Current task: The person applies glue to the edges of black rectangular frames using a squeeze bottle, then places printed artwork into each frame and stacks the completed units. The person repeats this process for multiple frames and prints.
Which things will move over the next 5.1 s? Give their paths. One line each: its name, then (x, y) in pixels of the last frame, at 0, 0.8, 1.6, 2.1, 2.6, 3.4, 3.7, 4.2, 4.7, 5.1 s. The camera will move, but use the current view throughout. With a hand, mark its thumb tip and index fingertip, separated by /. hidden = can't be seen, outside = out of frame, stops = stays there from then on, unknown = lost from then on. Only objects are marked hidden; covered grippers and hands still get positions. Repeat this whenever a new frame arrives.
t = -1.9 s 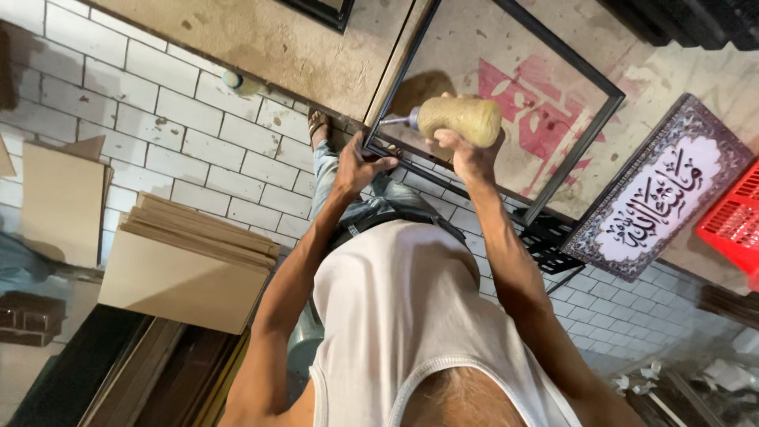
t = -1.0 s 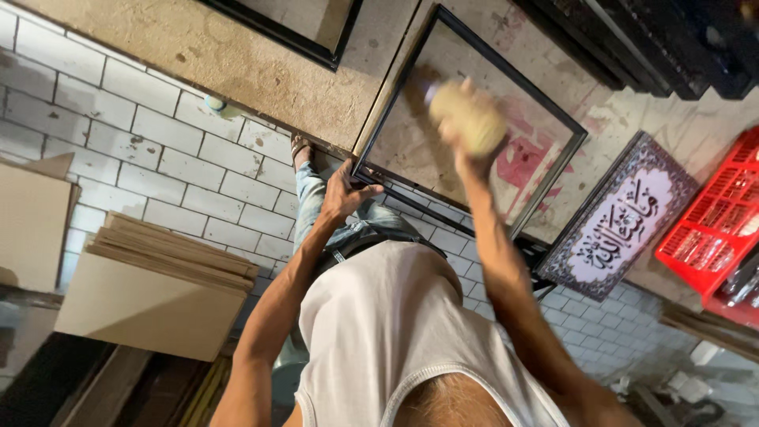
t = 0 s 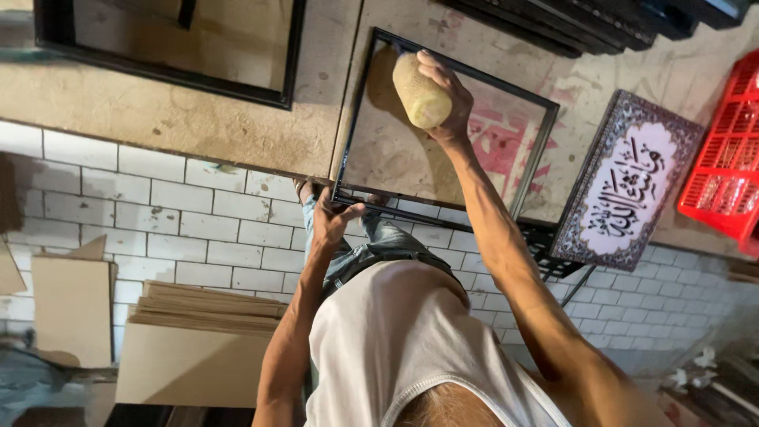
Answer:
yellow glue squeeze bottle: (421, 90) (552, 136) (511, 210) (504, 234) (516, 219) (454, 187) (550, 215) (595, 117) (595, 99) (595, 99)
black rectangular frame: (441, 133) (436, 142) (441, 138) (442, 139) (442, 150) (441, 151) (443, 146) (451, 133) stops
left hand: (363, 207)/(351, 192) (342, 203)/(331, 188) (346, 202)/(334, 191) (345, 199)/(333, 189) (349, 201)/(334, 185) (304, 186)/(339, 177) (298, 186)/(335, 178) (290, 190)/(301, 192) (267, 160)/(266, 158) (363, 186)/(360, 183)
right hand: (410, 94)/(430, 64) (529, 135)/(557, 117) (491, 208)/(505, 189) (484, 231)/(498, 206) (495, 232)/(501, 204) (439, 198)/(440, 182) (530, 218)/(535, 204) (612, 105)/(591, 100) (607, 123)/(590, 111) (567, 271)/(573, 271)

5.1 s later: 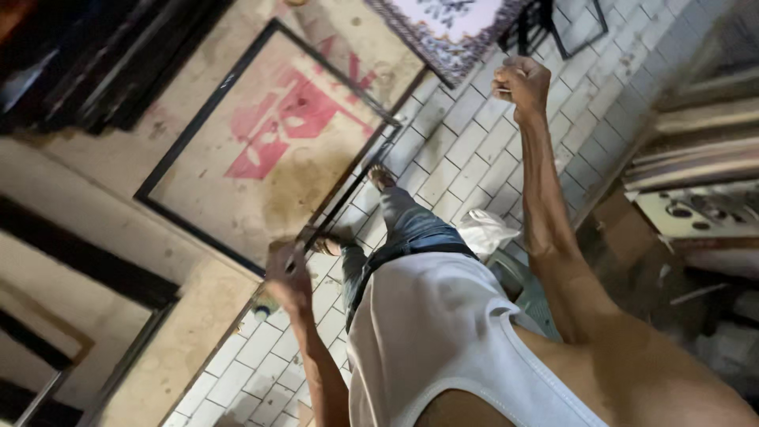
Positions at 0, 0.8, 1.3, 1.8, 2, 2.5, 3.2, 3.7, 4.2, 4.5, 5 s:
Arabic calligraphy print: (451, 18) outside outside outside (404, 17) (488, 32) (382, 107) (274, 159) (271, 162) (282, 157) (287, 145)
left hand: (297, 244)/(293, 244) (436, 94)/(442, 75) (433, 92)/(449, 76) (415, 68)/(436, 49) (474, 116)/(481, 85) (409, 57)/(393, 37) (326, 205)/(310, 194) (256, 254)/(236, 252) (261, 255)/(239, 253) (274, 274)/(257, 276) (286, 266)/(274, 272)
right hand: (498, 64)/(504, 54) outside outside (529, 4)/(530, 8) (525, 43)/(524, 46) (548, 93)/(544, 86) (489, 105)/(484, 82) (365, 97)/(361, 74) (369, 110)/(362, 77) (410, 114)/(414, 107) (410, 117)/(409, 119)

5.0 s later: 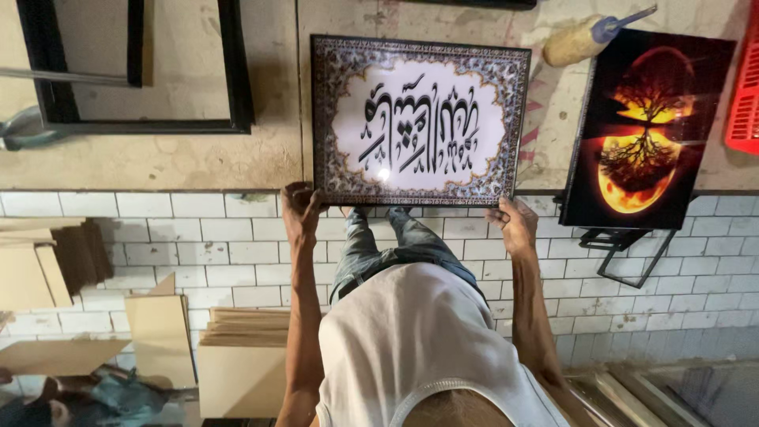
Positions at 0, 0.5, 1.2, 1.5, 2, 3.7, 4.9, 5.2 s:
black rectangular frame: (417, 122) (417, 138) hidden hidden hidden hidden hidden hidden
black rectangular frame: (65, 24) (65, 24) (65, 24) (65, 24) (65, 24) (65, 24) (169, 69) (381, 120)
left hand: (319, 192)/(303, 184) (316, 193)/(314, 173) outside unknown

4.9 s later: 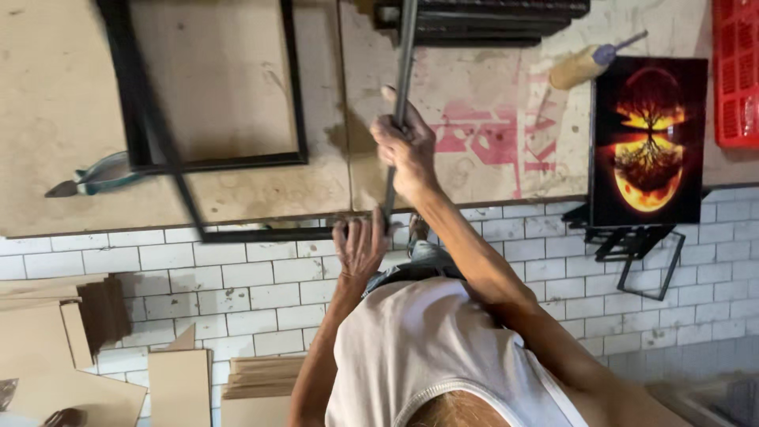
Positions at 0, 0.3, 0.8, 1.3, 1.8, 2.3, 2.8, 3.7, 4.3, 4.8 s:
yellow glue squeeze bottle: (580, 66) (580, 66) (580, 66) (582, 64) (545, 119) (440, 169) (418, 178) (419, 113) (414, 80) (549, 93)
black rectangular frame: (273, 101) (413, 145) (436, 169) (429, 166) (442, 148) (451, 147) (448, 149) (444, 137) (448, 141) (445, 148)
left hand: (382, 226)/(372, 207) (387, 268)/(398, 253) (337, 258)/(314, 253) (359, 253)/(344, 241) (371, 235)/(350, 222) (397, 217)/(360, 197) (403, 214)/(367, 194) (405, 223)/(372, 201) (403, 225)/(371, 206) (386, 228)/(358, 217)
right hand: (376, 137)/(386, 98) (476, 191)/(482, 165) (447, 258)/(437, 258) (602, 62)/(558, 41) (538, 131)/(521, 108) (446, 180)/(442, 164) (426, 189)/(424, 170) (424, 129)/(424, 114) (414, 94)/(430, 59) (528, 105)/(554, 84)

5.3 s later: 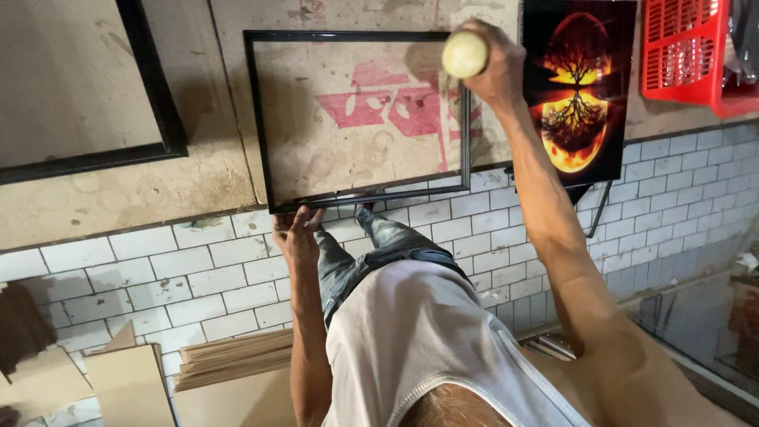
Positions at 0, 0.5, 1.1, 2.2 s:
yellow glue squeeze bottle: (466, 55) (450, 202) (277, 160) (488, 67)
black rectangular frame: (362, 119) (358, 117) (380, 117) (361, 111)
left hand: (303, 209)/(289, 201) (304, 205)/(291, 198) (267, 217)/(294, 189) (257, 239)/(254, 234)
right hand: (454, 61)/(467, 29) (449, 202)/(446, 175) (282, 185)/(280, 164) (513, 60)/(463, 48)

